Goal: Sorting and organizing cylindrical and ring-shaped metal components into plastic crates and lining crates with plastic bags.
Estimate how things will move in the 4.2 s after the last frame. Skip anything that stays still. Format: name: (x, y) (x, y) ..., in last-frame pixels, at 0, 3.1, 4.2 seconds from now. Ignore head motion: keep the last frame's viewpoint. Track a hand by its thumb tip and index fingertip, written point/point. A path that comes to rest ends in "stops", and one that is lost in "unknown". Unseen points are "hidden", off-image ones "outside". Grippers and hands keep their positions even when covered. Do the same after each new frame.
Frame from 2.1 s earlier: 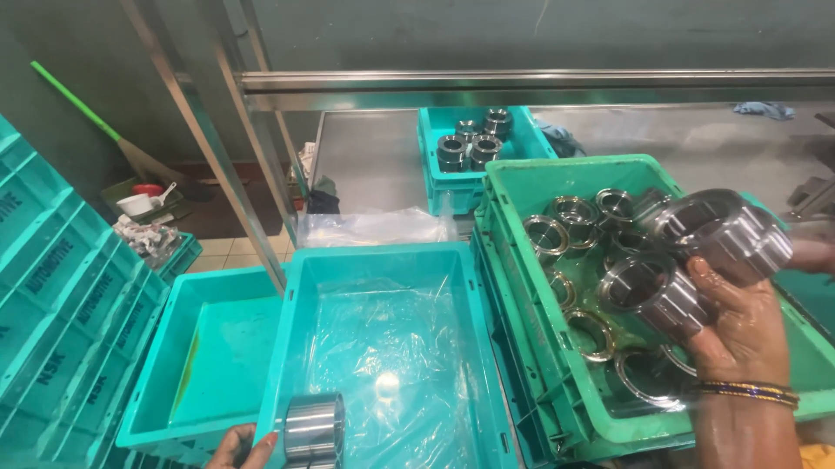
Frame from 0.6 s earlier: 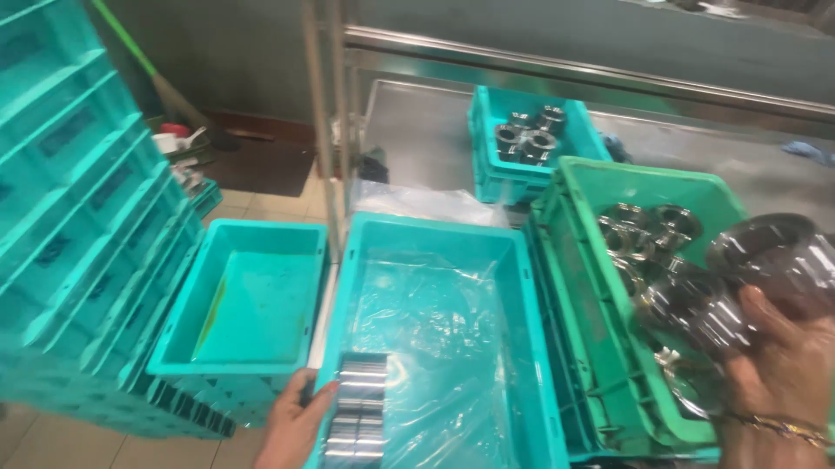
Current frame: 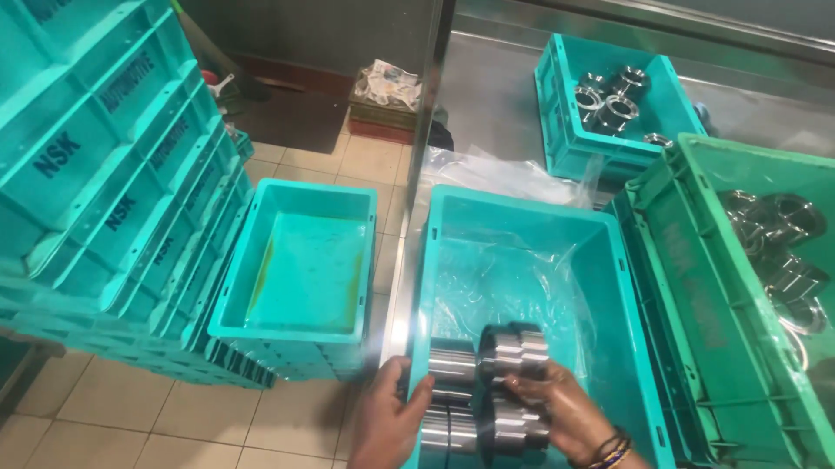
bunch of shiny steel rings: (513, 388) (497, 400) (497, 400)
bunch of shiny steel rings: hidden outside (632, 354)
left hand: (431, 380)/(418, 369) (369, 384)/(365, 375) (416, 377)/(405, 364)
right hand: (513, 377)/(508, 369) outside (637, 362)/(629, 336)

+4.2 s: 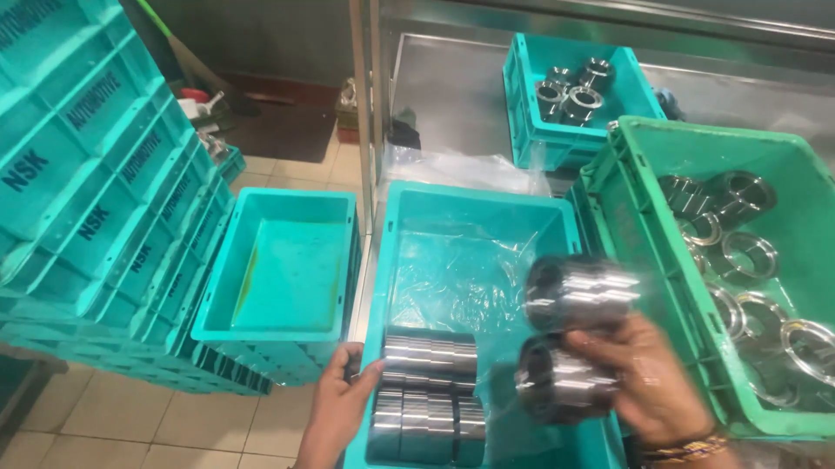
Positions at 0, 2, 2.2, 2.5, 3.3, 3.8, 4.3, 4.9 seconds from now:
bunch of shiny steel rings: (574, 332) (493, 384) stops
bunch of shiny steel rings: hidden (753, 324) (760, 319) (737, 319) (770, 308) outside outside outside
right hand: (579, 340)/(574, 315) (758, 362)/(734, 320) (761, 363)/(735, 300) (722, 362)/(720, 298) (756, 318)/(753, 294) outside outside outside

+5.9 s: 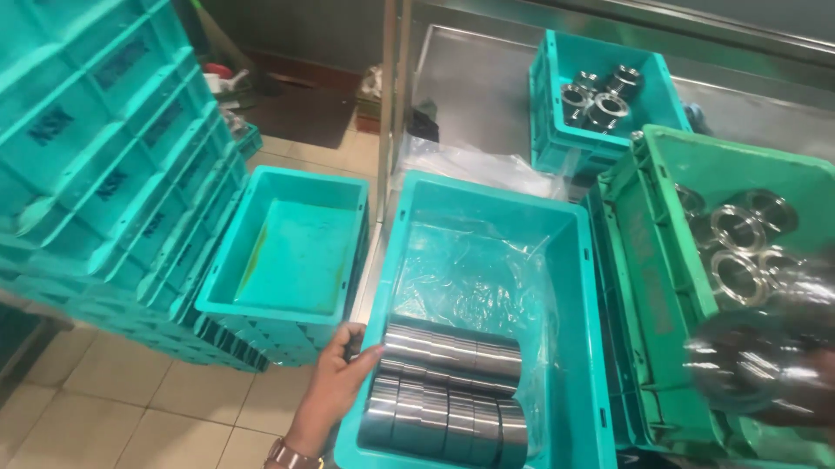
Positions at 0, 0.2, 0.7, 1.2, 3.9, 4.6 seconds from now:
bunch of shiny steel rings: (770, 352) (625, 359) (525, 376) (544, 404) (551, 377) (551, 377)
left hand: (379, 350)/(374, 335) (381, 351)/(377, 334) (378, 355)/(371, 334) (381, 359)/(376, 336) (349, 341)/(341, 322) (365, 340)/(360, 321)
right hand: (801, 360)/(778, 349) (628, 377)/(627, 359) (523, 380)/(537, 371) (531, 398)/(542, 388) outside outside

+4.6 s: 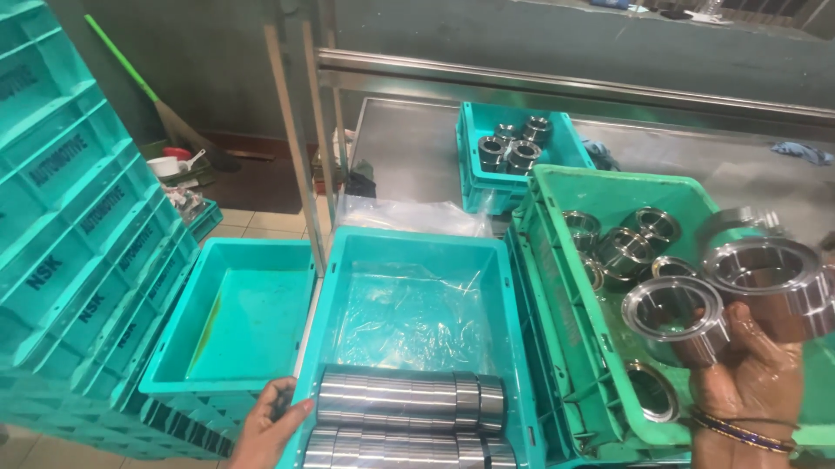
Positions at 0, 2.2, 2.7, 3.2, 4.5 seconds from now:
bunch of shiny steel rings: (728, 302) (364, 326) stops
bunch of shiny steel rings: hidden (627, 269) (629, 268) (718, 252) (725, 302)
right hand: (731, 311)/(757, 277) (613, 288)/(621, 259) (638, 284)/(634, 262) (706, 246)/(718, 233) (732, 299)/(746, 283)

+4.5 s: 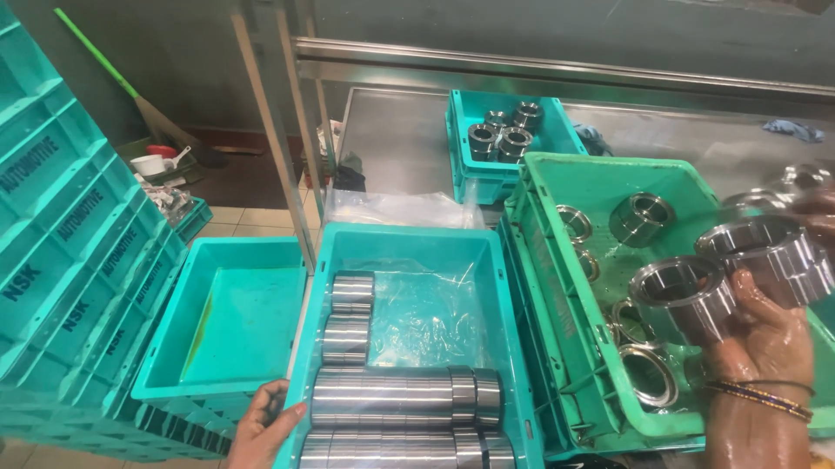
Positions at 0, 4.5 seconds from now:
bunch of shiny steel rings: (731, 280) (397, 315)
right hand: (739, 276)/(753, 259) (710, 258)/(719, 237)

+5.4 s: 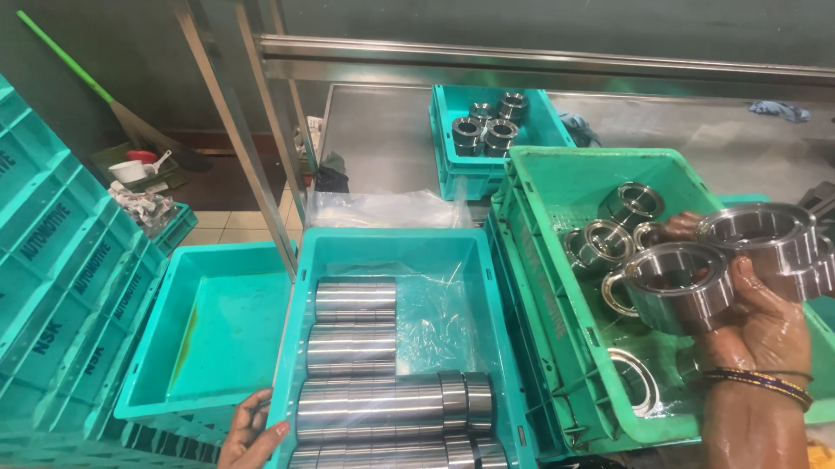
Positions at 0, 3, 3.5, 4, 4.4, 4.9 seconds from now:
bunch of shiny steel rings: (724, 267) (408, 324) stops
bunch of shiny steel rings: hidden (576, 237) (563, 216) (674, 171) (704, 196) (709, 210)
right hand: (737, 257)/(722, 225) (568, 264)/(569, 244) (562, 232)/(560, 219) (653, 181)/(662, 159) (696, 193)/(729, 163) (715, 198)/(727, 180)

